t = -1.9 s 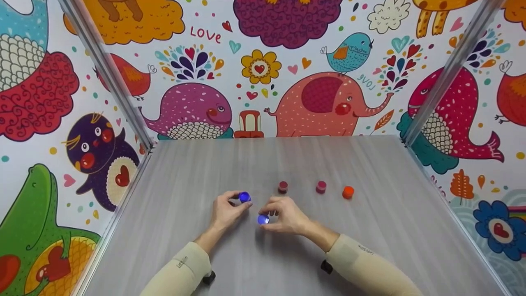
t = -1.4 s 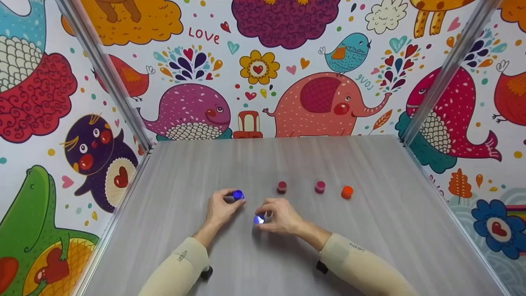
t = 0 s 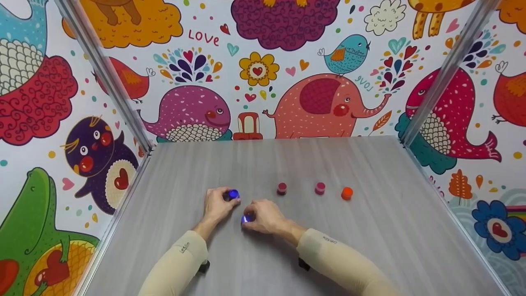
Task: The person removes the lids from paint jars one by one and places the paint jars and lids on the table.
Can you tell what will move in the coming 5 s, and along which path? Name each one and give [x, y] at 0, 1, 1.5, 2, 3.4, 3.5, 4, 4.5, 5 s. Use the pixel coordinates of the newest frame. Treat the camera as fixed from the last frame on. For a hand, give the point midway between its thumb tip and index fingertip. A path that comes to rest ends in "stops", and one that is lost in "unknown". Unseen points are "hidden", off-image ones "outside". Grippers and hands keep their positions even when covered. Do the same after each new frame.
left hand: [236, 199] [236, 200] [236, 201] [236, 200] [236, 193] [236, 192] [248, 194] [258, 197] [263, 201]
right hand: [243, 224] [244, 223] [244, 223] [244, 223] [260, 206] [262, 205] [267, 201] [276, 198] [283, 195]

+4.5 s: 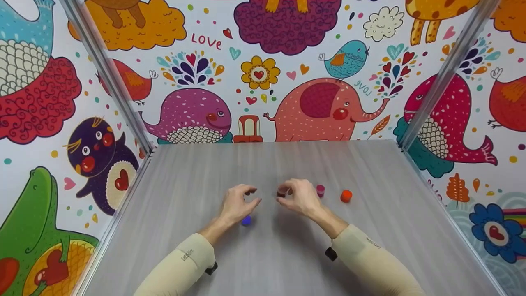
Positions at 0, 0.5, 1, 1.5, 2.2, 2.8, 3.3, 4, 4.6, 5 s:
left hand: [258, 199] [263, 202] [267, 204] [270, 203] [273, 200] [276, 197] stops
right hand: [276, 199] [283, 197] [286, 196] [286, 196] [286, 195] [285, 194] stops

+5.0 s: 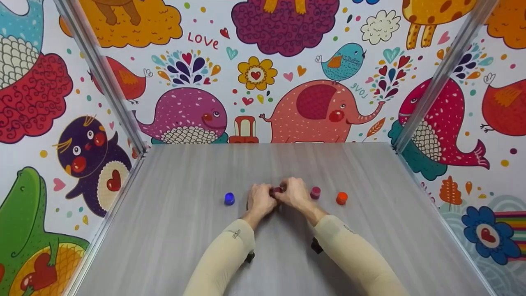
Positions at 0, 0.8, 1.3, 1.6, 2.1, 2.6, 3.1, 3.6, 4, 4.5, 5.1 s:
dark red paint jar: [275, 192] [274, 192] [273, 190] [274, 189] [275, 189] [276, 190] [277, 193] [277, 197] [277, 200] stops
dark red jar lid: [279, 189] [278, 188] [278, 187] [280, 186] [282, 186] [283, 186] [283, 190] [284, 195] [284, 198] stops
left hand: [274, 200] [276, 200] [275, 197] [279, 195] [283, 195] [285, 194] [285, 198] [287, 203] [289, 205] stops
right hand: [277, 195] [276, 195] [276, 192] [278, 192] [281, 191] [281, 191] [280, 196] [279, 201] [280, 205] stops

